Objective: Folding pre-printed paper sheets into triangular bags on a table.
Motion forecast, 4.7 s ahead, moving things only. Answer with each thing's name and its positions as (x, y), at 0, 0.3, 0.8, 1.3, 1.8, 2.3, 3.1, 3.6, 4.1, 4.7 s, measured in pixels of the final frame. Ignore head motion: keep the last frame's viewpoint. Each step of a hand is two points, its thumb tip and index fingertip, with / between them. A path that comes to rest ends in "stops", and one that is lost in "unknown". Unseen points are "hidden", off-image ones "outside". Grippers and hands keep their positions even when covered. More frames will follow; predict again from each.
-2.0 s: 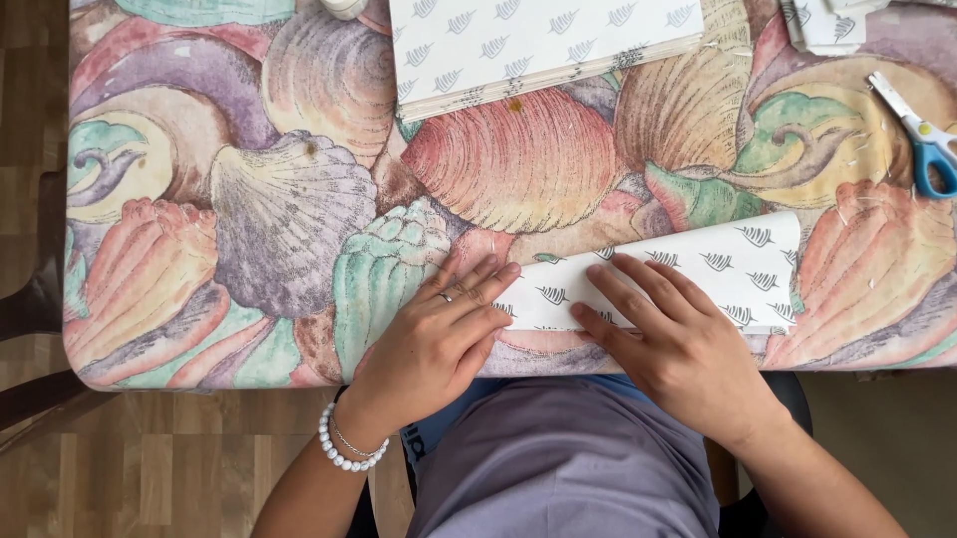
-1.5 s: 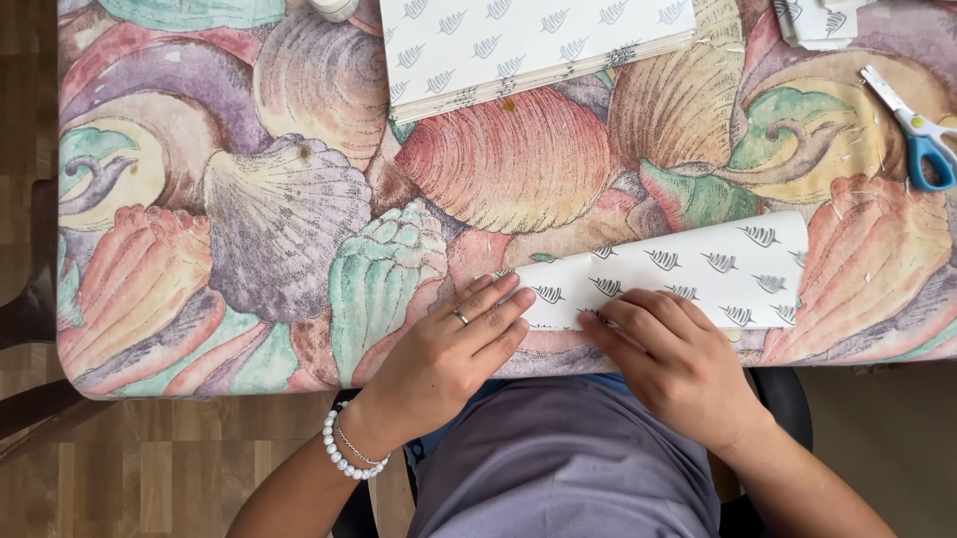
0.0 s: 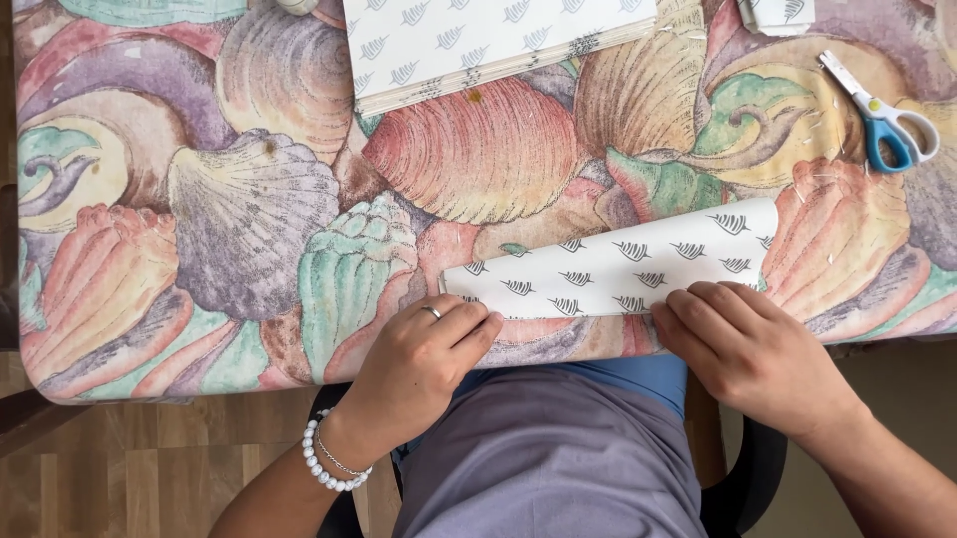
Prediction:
folded leaf-print paper bag: (619, 272) (618, 272) (608, 271) (611, 272) (607, 269) (606, 272) (605, 274) (601, 270) (602, 261) (604, 269)
left hand: (472, 330)/(496, 319) (472, 328)/(493, 320) (476, 330)/(498, 318) (484, 327)/(495, 316) (465, 329)/(491, 327) (477, 336)/(499, 320) (493, 352)/(519, 318) (493, 321)/(507, 334) (517, 324)/(510, 332) (508, 322)/(509, 331)
right hand: (664, 317)/(664, 310) (669, 322)/(669, 310) (647, 321)/(636, 307) (719, 318)/(688, 303) (714, 323)/(691, 305) (693, 322)/(692, 309) (717, 339)/(638, 307) (654, 326)/(641, 311) (604, 292)/(544, 254) (725, 222)/(690, 198)

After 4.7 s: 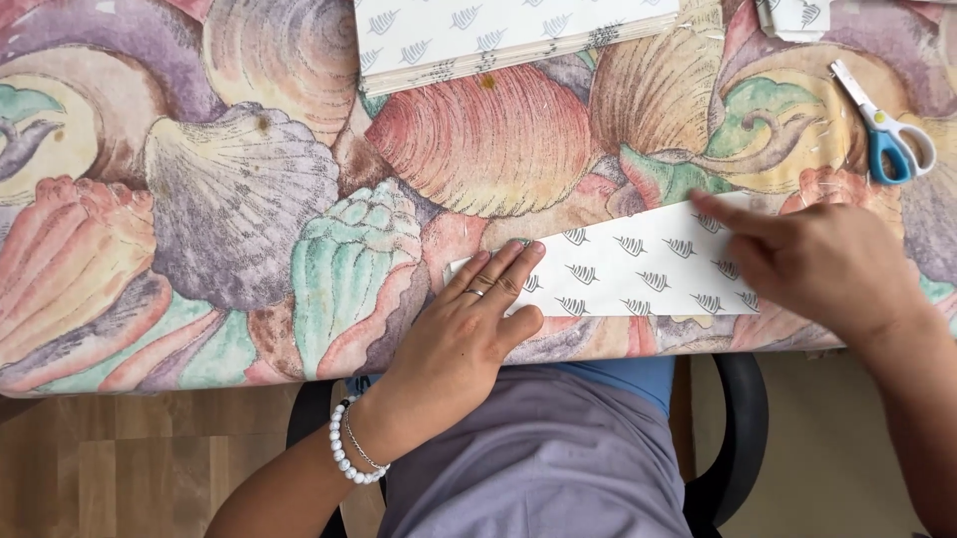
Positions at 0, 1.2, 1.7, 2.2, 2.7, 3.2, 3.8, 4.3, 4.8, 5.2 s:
left hand: (519, 320)/(519, 329) (528, 328)/(531, 323) (510, 330)/(531, 319) (508, 329)/(527, 319) (499, 328)/(530, 317) (515, 353)/(542, 311) (553, 337)/(537, 319) (495, 336)/(500, 288) (546, 374)/(548, 295) (544, 335)/(540, 265)
right hand: (736, 225)/(701, 200) (737, 316)/(704, 305) (708, 309)/(699, 285) (601, 284)/(588, 228) (680, 312)/(686, 284) (696, 325)/(656, 315) (546, 352)/(542, 239) (756, 227)/(734, 197) (725, 327)/(686, 314) (633, 338)/(631, 261)

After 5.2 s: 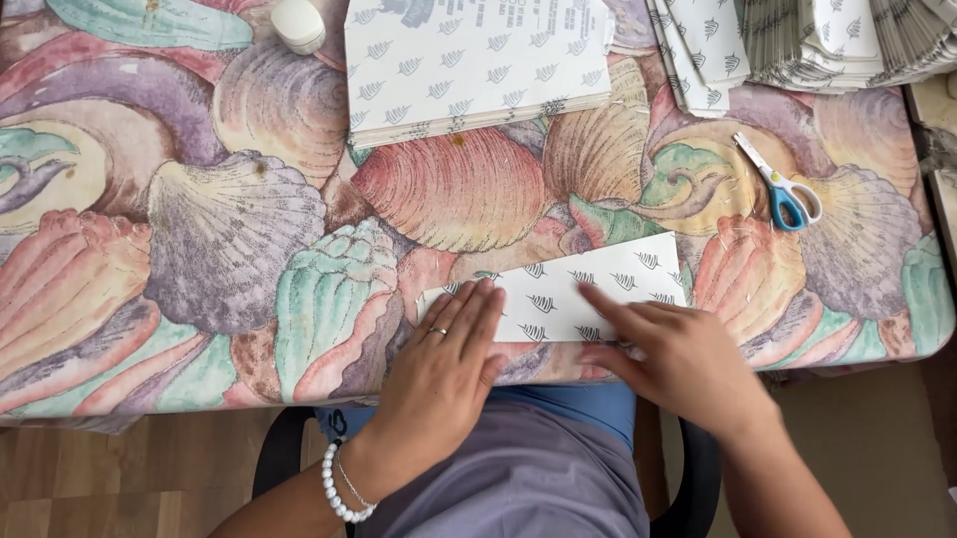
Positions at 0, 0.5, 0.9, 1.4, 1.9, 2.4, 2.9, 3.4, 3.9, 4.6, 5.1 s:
folded leaf-print paper bag: (556, 299) (567, 304) (573, 312) (607, 92) outside (689, 27) stops
bunch of printed white paper sheets: hidden hidden hidden hidden hidden (471, 6) (481, 17) (475, 19) (465, 12) (470, 22) (479, 51)
left hand: (504, 353)/(500, 292) (504, 349)/(507, 294) (492, 294)/(510, 260) (563, 166)/(565, 160) (436, 75)/(416, 25) (399, 87)/(396, 56) (430, 123)/(422, 85) (412, 114)/(414, 115) (433, 122)/(429, 82) (408, 108)/(412, 113) (373, 129)/(356, 125)
right hand: (583, 358)/(579, 290) (636, 271)/(623, 248) (667, 273)/(679, 234) (665, 207)/(741, 162) outside (458, 125)/(446, 92) (480, 82)/(486, 70) (466, 97)/(452, 94) (464, 91)/(477, 84) (462, 85)/(465, 78) (497, 110)/(480, 92)

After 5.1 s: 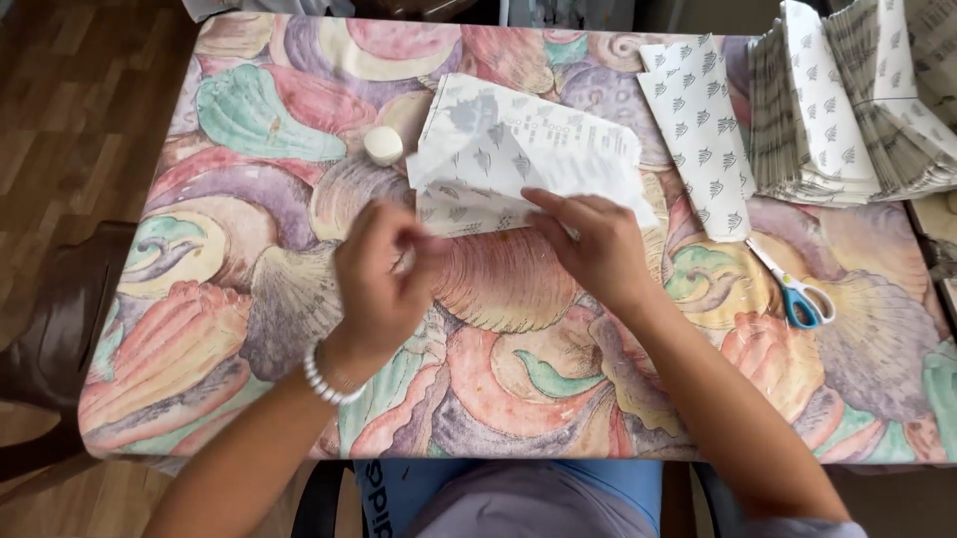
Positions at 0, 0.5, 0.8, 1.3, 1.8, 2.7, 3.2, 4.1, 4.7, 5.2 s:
bunch of printed white paper sheets: (526, 179) (553, 422) (582, 443) (543, 428) (506, 395) (554, 355) (558, 351) (544, 332) (562, 331) (562, 329)
left hand: (449, 246)/(433, 238) (408, 368)/(387, 343) (399, 400)/(412, 412) (460, 395)/(465, 376) (434, 410)/(448, 394) (439, 374)/(451, 346) (449, 369)/(447, 337) (432, 344)/(437, 332) (434, 342)/(432, 309) (441, 345)/(441, 327)
right hand: (538, 221)/(525, 209) (592, 479)/(592, 465) (651, 495)/(653, 462) outside/(564, 503) (616, 436)/(640, 328) (644, 370)/(702, 317) (641, 367)/(705, 314) (651, 361)/(715, 308) (653, 359)/(712, 316) (642, 356)/(680, 325)

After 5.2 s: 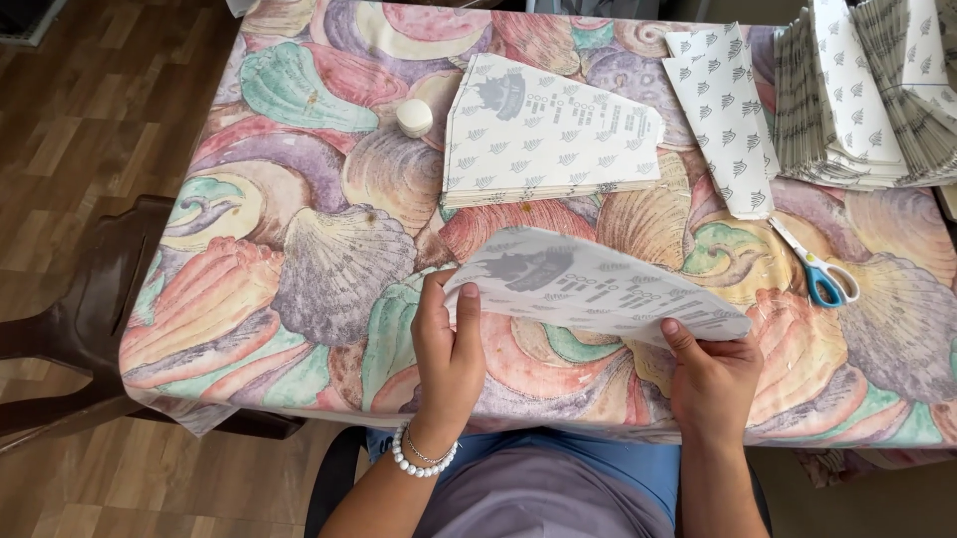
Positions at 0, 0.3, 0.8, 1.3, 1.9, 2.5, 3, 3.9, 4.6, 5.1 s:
bunch of printed white paper sheets: (586, 287) (585, 291) (578, 284) (574, 288) (609, 373) (582, 356) stops
left hand: (470, 290)/(470, 276) (474, 289)/(477, 283) (479, 288)/(477, 280) (475, 290)/(473, 285) (479, 313)/(463, 263) (498, 274)/(508, 275) (493, 272)/(503, 272) (491, 274)/(497, 282) (494, 278)/(492, 292) (488, 278)/(495, 291)
right hand: (664, 322)/(702, 293) (653, 321)/(680, 301) (650, 278)/(682, 243) (640, 256)/(642, 250) (604, 284)/(603, 285) (567, 276)/(568, 275) (571, 276)/(572, 275) (573, 288)/(571, 284) (568, 299)/(564, 293) (568, 289)/(547, 287)

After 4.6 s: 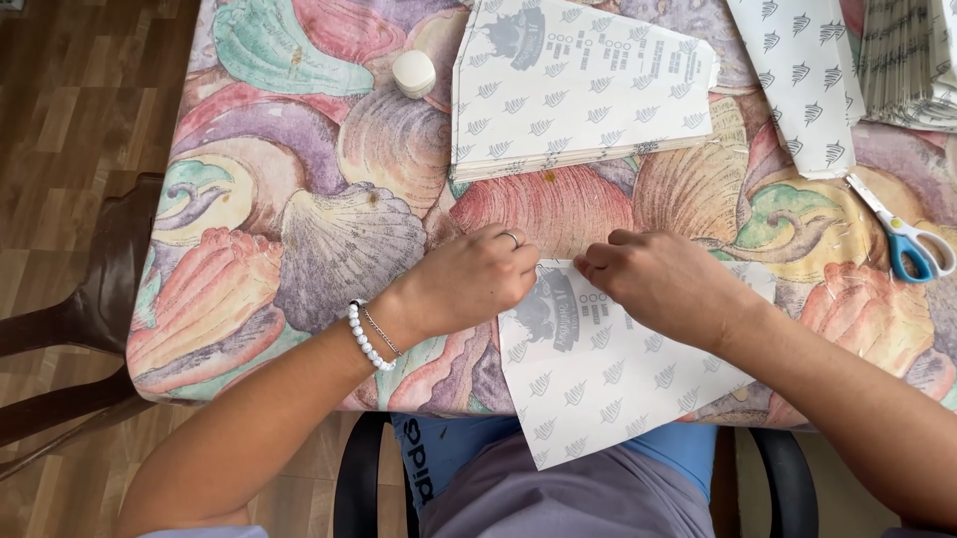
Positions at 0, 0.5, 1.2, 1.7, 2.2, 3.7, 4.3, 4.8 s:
bunch of printed white paper sheets: (621, 347) (618, 346) (617, 350) (636, 350) stops
left hand: (516, 263)/(515, 277) (509, 263)/(517, 276) (516, 294)/(556, 260) (528, 307)/(558, 264) (534, 310)/(565, 262) (532, 302)/(581, 262) (593, 305)/(621, 262) (610, 303)/(655, 263)
right hand: (601, 283)/(596, 276) (601, 273)/(577, 270) (606, 274)/(582, 276) (710, 266)/(694, 268) (730, 270)/(711, 264) (754, 273)/(643, 258) (726, 283)/(655, 262) (738, 277)/(713, 272)

